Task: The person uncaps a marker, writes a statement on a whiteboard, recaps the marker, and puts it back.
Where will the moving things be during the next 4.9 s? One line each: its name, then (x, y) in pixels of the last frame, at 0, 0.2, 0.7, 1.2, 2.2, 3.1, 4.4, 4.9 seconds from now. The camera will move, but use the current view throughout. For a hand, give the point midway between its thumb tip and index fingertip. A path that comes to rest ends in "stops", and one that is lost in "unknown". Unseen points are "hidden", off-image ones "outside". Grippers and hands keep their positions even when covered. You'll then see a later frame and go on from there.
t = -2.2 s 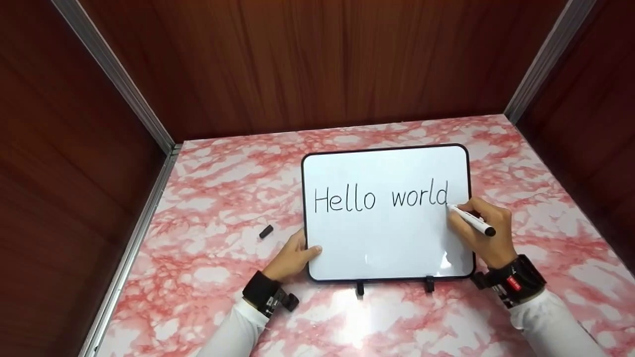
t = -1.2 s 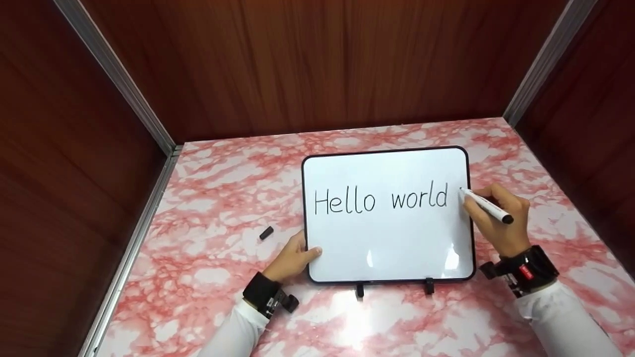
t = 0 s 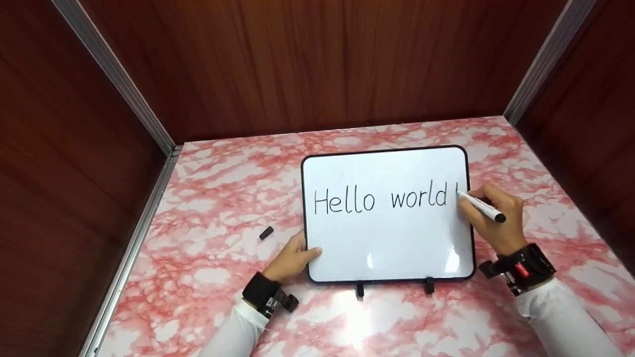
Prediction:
white whiteboard marker: (481, 206) (482, 210) (482, 215) (485, 216) (482, 222) (488, 223) (467, 233) (455, 244)
left hand: (330, 237) (330, 238) (330, 237) (330, 237) (329, 237) (330, 238) (275, 218) (275, 227)
right hand: (470, 195) (470, 200) (470, 204) (472, 205) (471, 210) (476, 209) (450, 226) (443, 241)

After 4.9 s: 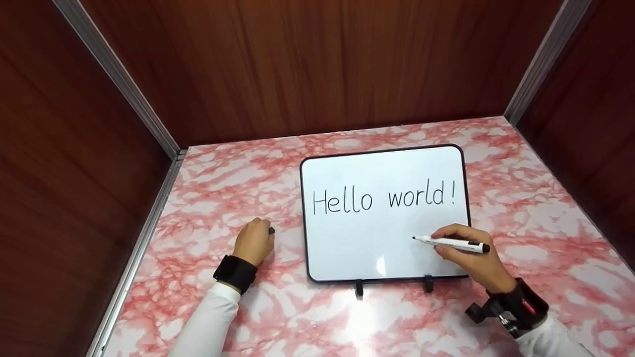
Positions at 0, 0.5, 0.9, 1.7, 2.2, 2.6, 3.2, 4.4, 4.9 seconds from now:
white whiteboard marker: (452, 243) (443, 246) (436, 244) (413, 250) (410, 253) (406, 256) (401, 258) (394, 262) (390, 268)
black marker cap: (271, 231) (268, 231) (278, 219) (348, 247) (362, 252) (367, 256) (369, 259) (367, 262) (369, 267)
left hand: (276, 228) (270, 230) (285, 217) (354, 244) (369, 249) (373, 255) (374, 257) (370, 258) (368, 261)
right hand: (441, 239) (438, 240) (435, 241) (418, 248) (416, 253) (410, 256) (406, 257) (390, 261) (389, 268)

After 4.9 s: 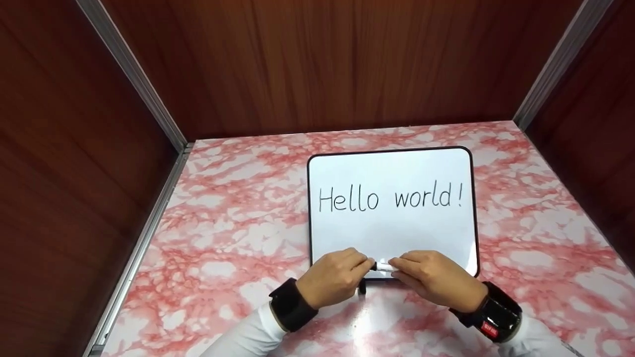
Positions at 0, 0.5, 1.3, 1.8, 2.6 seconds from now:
white whiteboard marker: (395, 268) (400, 266) (495, 196) (521, 217) (524, 236)
black marker cap: (373, 266) (374, 261) (488, 176) (515, 198) (516, 221)
left hand: (372, 260) (378, 257) (319, 212) (320, 221) (323, 227)
right hand: (394, 268) (400, 264) (498, 201) (523, 221) (528, 244)

